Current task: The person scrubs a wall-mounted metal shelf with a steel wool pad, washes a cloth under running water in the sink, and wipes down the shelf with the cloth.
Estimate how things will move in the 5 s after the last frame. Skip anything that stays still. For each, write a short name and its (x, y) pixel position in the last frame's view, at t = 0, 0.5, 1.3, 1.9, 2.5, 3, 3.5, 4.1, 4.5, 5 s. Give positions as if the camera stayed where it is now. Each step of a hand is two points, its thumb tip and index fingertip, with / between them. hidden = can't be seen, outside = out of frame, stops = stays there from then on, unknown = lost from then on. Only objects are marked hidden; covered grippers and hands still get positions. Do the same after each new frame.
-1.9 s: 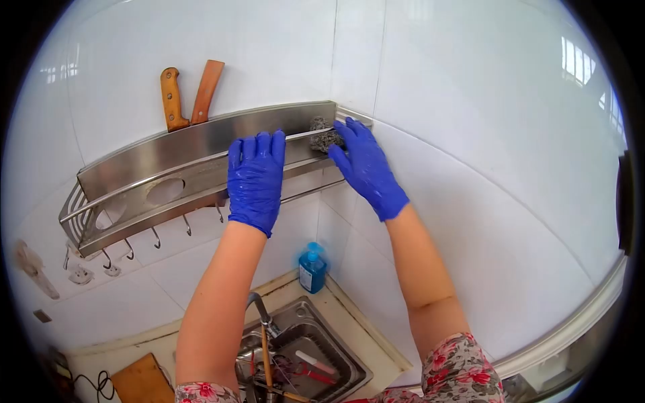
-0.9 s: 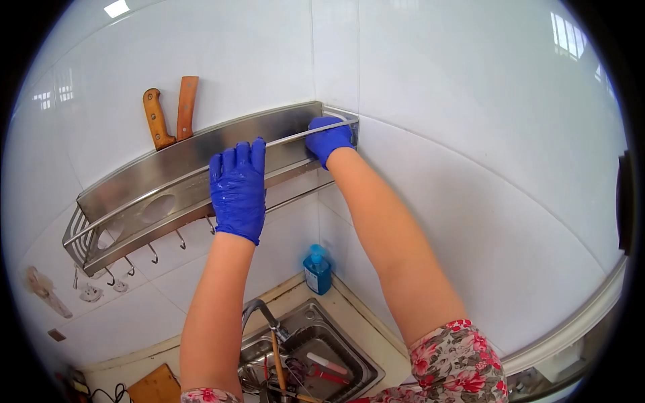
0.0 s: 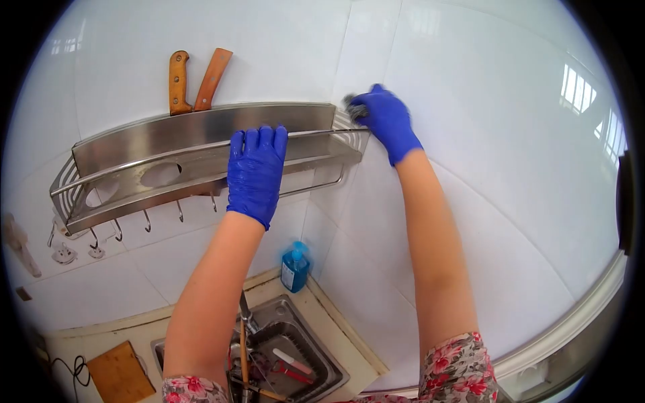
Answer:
steel wool pad: (355, 107) (350, 124) (332, 101) (336, 108) (370, 126) (393, 84) (334, 70) (357, 85) (364, 135) (365, 94)
left hand: (267, 165)/(279, 125) (266, 158)/(275, 131) (258, 159)/(271, 127) (265, 170)/(277, 124) (251, 193)/(272, 152) (253, 192)/(273, 153) unknown
right hand: (361, 111)/(355, 104) (358, 120)/(356, 116) (340, 98)/(341, 96) (351, 103)/(349, 101) (370, 129)/(378, 124) (394, 83)/(402, 79) (330, 68)/(327, 68) (352, 73)/(365, 71) (371, 138)/(372, 136) (376, 111)/(372, 104)

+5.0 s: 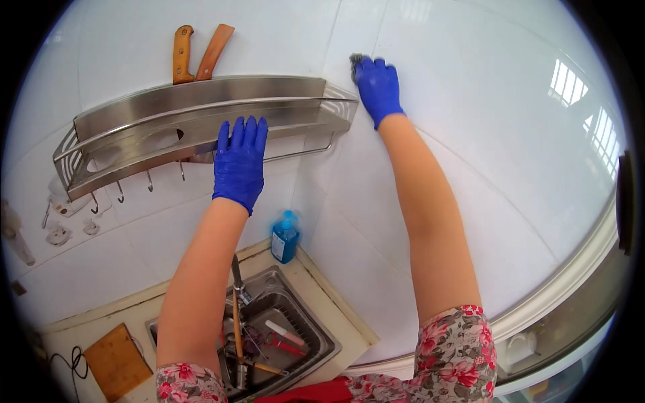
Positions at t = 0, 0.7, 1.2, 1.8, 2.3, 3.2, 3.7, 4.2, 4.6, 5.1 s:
steel wool pad: (357, 66) (315, 175) hidden hidden (299, 151) (308, 149) (302, 156) (297, 163) (286, 243) (256, 305)
left hand: (247, 157)/(261, 119) (259, 157)/(268, 117) (255, 159)/(271, 117) (256, 158)/(274, 116) (259, 159)/(274, 119) (257, 210)/(268, 176) (258, 238)/(259, 201) (265, 211)/(272, 170) (248, 255)/(243, 226) (218, 299)/(233, 292)
right hand: (367, 82)/(363, 76) (308, 182)/(322, 171) (268, 118)/(289, 109) (264, 114)/(266, 104) (295, 160)/(301, 148) (308, 160)/(308, 145) (273, 149)/(280, 136) (300, 176)/(299, 157) (300, 244)/(291, 232) (268, 302)/(256, 295)

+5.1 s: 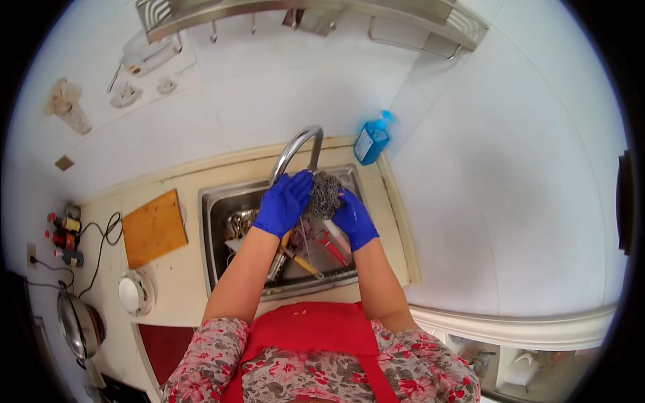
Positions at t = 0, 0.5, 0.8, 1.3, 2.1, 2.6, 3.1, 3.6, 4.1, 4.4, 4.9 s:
steel wool pad: (324, 194) (288, 216) (289, 232) hidden hidden hidden hidden hidden hidden hidden hidden
pink cloth: (303, 238) (303, 238) (303, 238) (303, 238) (295, 238) (288, 239) (275, 212) (253, 206) (265, 202) hidden hidden
left hand: (287, 175)/(306, 172) (271, 215)/(270, 204) (240, 215)/(244, 215) (244, 234)/(247, 235) (258, 236)/(264, 237) (278, 216)/(280, 211) (273, 193)/(277, 189) (268, 211)/(266, 208) (258, 202)/(269, 196) (257, 201)/(265, 202) (261, 211)/(267, 206)
right hand: (337, 194)/(328, 184) (297, 208)/(289, 200) (287, 215)/(287, 210) (282, 252)/(282, 248) (292, 232)/(295, 232) (286, 225)/(286, 217) (325, 200)/(327, 196) (268, 194)/(263, 199) (255, 198)/(250, 200) (260, 205)/(257, 205) (259, 203)/(258, 198)

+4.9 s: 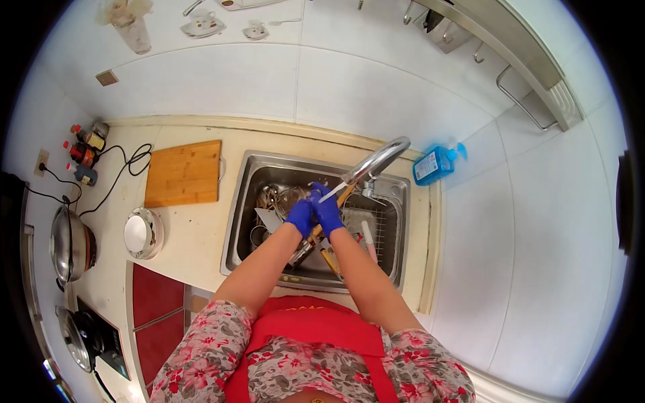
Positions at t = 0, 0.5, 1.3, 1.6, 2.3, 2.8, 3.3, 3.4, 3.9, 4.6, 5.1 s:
pink cloth: hidden hidden (324, 207) (328, 209) hidden hidden hidden hidden (338, 220) (339, 232) (330, 231)
left hand: (310, 197)/(319, 194) (311, 201)/(320, 202) (322, 195)/(325, 197) (320, 198)/(325, 202) (316, 209)/(320, 210) (326, 212)/(327, 214) (333, 214)/(331, 218) (337, 217)/(332, 218) (328, 216)/(328, 197) (309, 236)/(313, 220) (304, 206)/(321, 210)
right hand: (312, 189)/(313, 183) (305, 201)/(302, 205) (372, 204)/(368, 202) (342, 201)/(340, 193) (316, 207)/(313, 207) (331, 203)/(325, 212) (341, 202)/(333, 213) (342, 202)/(335, 210) (348, 229)/(341, 216) (356, 224)/(352, 212) (349, 231)/(341, 210)

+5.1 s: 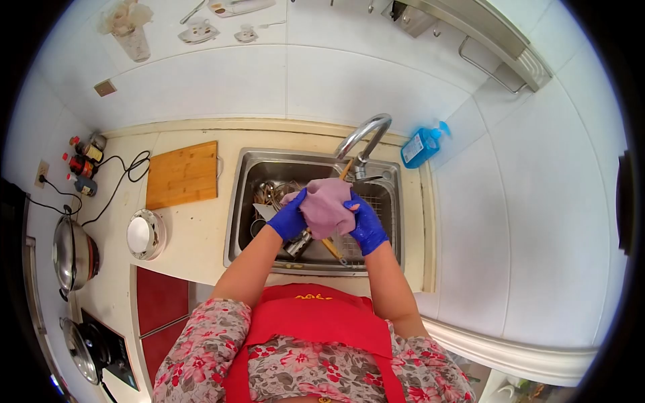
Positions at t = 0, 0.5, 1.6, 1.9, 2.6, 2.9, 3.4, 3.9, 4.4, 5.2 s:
pink cloth: (326, 207) (320, 206) (330, 203) (332, 189) (326, 205) (331, 208) (334, 211) (335, 211) (341, 211) (535, 82)
left hand: (300, 189)/(316, 193) (295, 190)/(296, 192) (298, 184)/(299, 183) (325, 187)/(325, 187) (305, 191)/(313, 190) (320, 206)/(330, 210) (319, 204)/(327, 202) (322, 208)/(328, 204) (317, 209)/(324, 207) (412, 41)/(430, 10)
right hand: (344, 203)/(335, 186) (353, 210)/(349, 192) (364, 209)/(362, 200) (320, 211)/(316, 194) (342, 200)/(334, 195) (345, 205)/(336, 197) (350, 210)/(340, 201) (354, 213)/(343, 202) (357, 211)/(351, 199) (534, 88)/(538, 84)

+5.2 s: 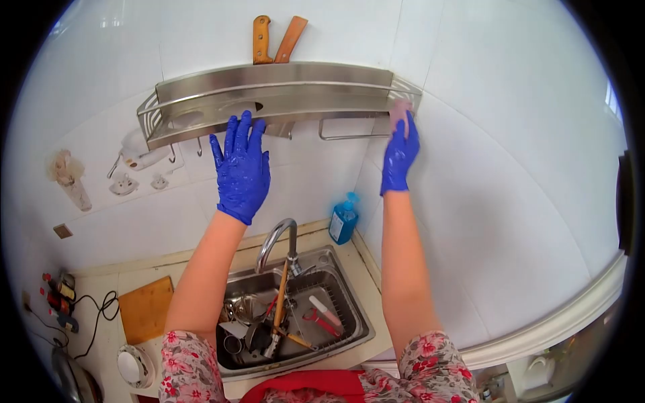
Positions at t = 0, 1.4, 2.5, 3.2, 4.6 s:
pink cloth: (399, 114) (344, 89) (376, 93) (235, 102) (239, 111)
left hand: (264, 159)/(266, 125) (260, 129)/(263, 104) (260, 131)/(262, 103) (203, 146)/(196, 114) (204, 143)/(198, 114)
right hand: (398, 122)/(404, 113) (351, 92)/(348, 89) (375, 102)/(375, 93) (244, 107)/(249, 106) (263, 123)/(250, 105)

